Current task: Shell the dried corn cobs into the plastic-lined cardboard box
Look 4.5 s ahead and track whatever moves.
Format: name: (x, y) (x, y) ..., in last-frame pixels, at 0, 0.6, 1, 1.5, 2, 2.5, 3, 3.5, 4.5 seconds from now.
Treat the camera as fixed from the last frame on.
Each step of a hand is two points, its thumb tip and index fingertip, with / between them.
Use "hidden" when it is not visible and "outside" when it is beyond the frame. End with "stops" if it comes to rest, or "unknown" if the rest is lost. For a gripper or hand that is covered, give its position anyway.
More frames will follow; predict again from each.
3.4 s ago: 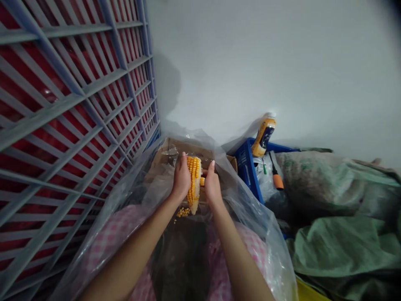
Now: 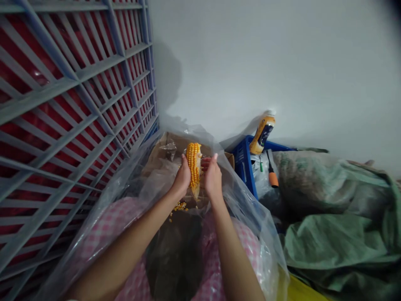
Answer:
partly shelled yellow corn cob: (194, 170) (189, 172) (190, 172) (193, 176) (192, 176) (190, 172) (192, 174) (182, 165) (183, 165)
left hand: (184, 152)/(198, 161) (186, 147)/(189, 155) (189, 146)/(190, 155) (191, 147)/(195, 157) (193, 150)/(192, 159) (180, 143)/(188, 153) (183, 141)/(194, 153) (169, 137)/(180, 147) (167, 135)/(180, 145)
right hand: (217, 153)/(200, 163) (192, 161)/(185, 179) (201, 157)/(189, 178) (206, 159)/(194, 178) (203, 154)/(193, 176) (201, 156)/(189, 175) (208, 154)/(188, 173) (184, 170)/(186, 184) (191, 174)/(189, 176)

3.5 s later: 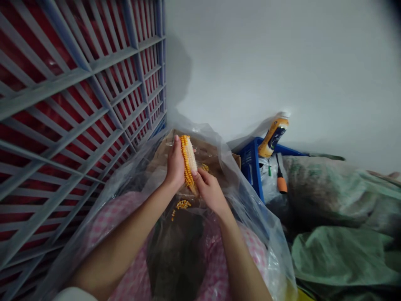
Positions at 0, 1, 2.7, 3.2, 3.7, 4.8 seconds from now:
partly shelled yellow corn cob: (189, 164) (189, 164) (206, 185) (210, 179) (206, 184) (207, 177)
left hand: (177, 134)/(188, 145) (176, 132)/(188, 143) (209, 157)/(210, 163) (207, 163)/(213, 180) (204, 160)/(214, 181) (207, 158)/(207, 181)
right hand: (191, 170)/(192, 183) (198, 174)/(195, 176) (218, 157)/(213, 170) (237, 155)/(216, 168) (234, 152)/(221, 171) (239, 154)/(216, 172)

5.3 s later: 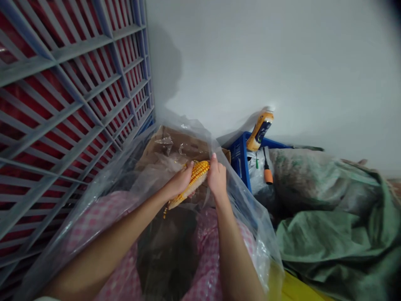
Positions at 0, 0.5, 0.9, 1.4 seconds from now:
partly shelled yellow corn cob: (190, 183) (193, 179) (195, 169) (195, 170)
right hand: (214, 150)/(207, 172) (220, 147)/(202, 161) (221, 145)/(191, 154) (213, 156)/(197, 158)

